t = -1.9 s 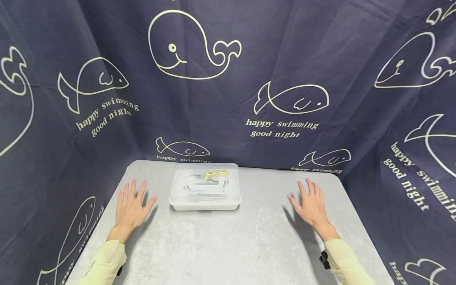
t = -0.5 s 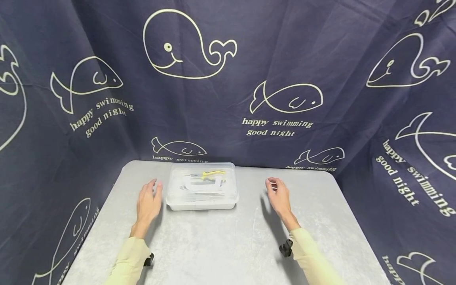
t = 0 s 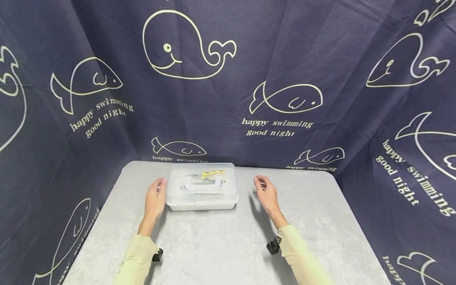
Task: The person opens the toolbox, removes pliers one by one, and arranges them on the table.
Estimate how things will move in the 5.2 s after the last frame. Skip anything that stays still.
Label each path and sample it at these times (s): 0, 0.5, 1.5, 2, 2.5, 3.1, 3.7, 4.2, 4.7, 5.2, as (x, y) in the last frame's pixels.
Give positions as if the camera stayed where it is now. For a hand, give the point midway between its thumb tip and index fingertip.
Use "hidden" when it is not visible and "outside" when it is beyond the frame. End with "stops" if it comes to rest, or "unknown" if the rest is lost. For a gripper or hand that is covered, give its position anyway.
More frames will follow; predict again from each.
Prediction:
clear and white plastic toolbox: (202, 188) (202, 188) (203, 188) (206, 190) (212, 193) (218, 199) (224, 206) (230, 211) (233, 215) (233, 216)
yellow and black needle-nose pliers: (207, 175) (207, 175) (208, 174) (211, 177) (217, 180) (223, 185) (230, 193) (235, 197) (238, 201) (238, 202)
left hand: (165, 180) (169, 178) (173, 179) (175, 182) (182, 186) (188, 191) (193, 196) (197, 201) (199, 207) (198, 201)
right hand: (260, 178) (248, 178) (239, 179) (243, 181) (250, 185) (256, 192) (264, 199) (270, 205) (274, 211) (279, 217)

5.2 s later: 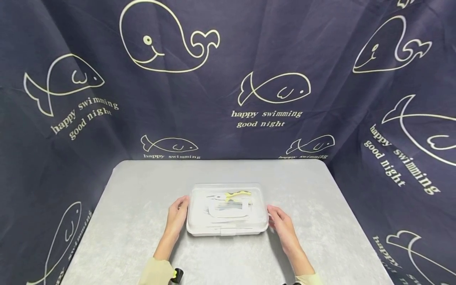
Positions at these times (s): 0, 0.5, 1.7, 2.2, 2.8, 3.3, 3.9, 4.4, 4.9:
right hand: (273, 208) (274, 218) (237, 234) (236, 235) (236, 237) (237, 244) (237, 243) (242, 239) (267, 235)

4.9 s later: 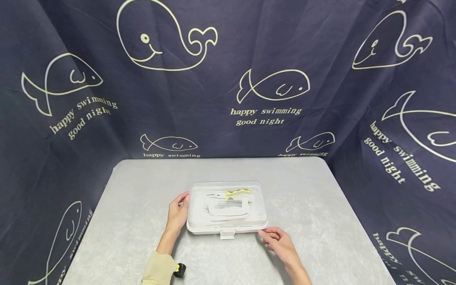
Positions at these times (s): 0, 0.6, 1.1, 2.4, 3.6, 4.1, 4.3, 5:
clear and white plastic toolbox: (227, 208) (227, 208) (226, 206) (226, 203) (226, 197) stops
right hand: (266, 232) (269, 221) (271, 216) (273, 198) (269, 163) (266, 160) stops

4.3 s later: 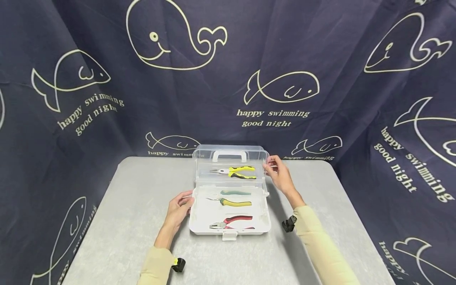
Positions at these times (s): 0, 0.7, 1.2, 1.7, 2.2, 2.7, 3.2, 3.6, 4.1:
right hand: (270, 164) (268, 165) (266, 166) (265, 171) (267, 172) (270, 165) (263, 155) (255, 152) (248, 153)

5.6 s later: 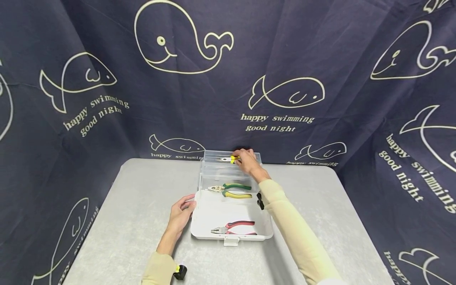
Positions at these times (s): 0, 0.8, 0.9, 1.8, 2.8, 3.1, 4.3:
yellow and black needle-nose pliers: (237, 160) (236, 160) (236, 160) (251, 155) (281, 165) (287, 176) (286, 212)
right hand: (237, 159) (236, 160) (238, 160) (255, 152) (286, 162) (292, 172) (290, 208)

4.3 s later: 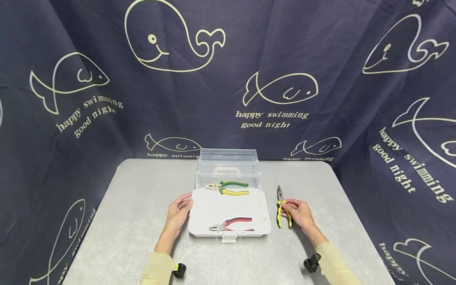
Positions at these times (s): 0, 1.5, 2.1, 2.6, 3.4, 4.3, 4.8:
right hand: (287, 204) (287, 191) (271, 183) (255, 184) (238, 185) (227, 187) (226, 189)

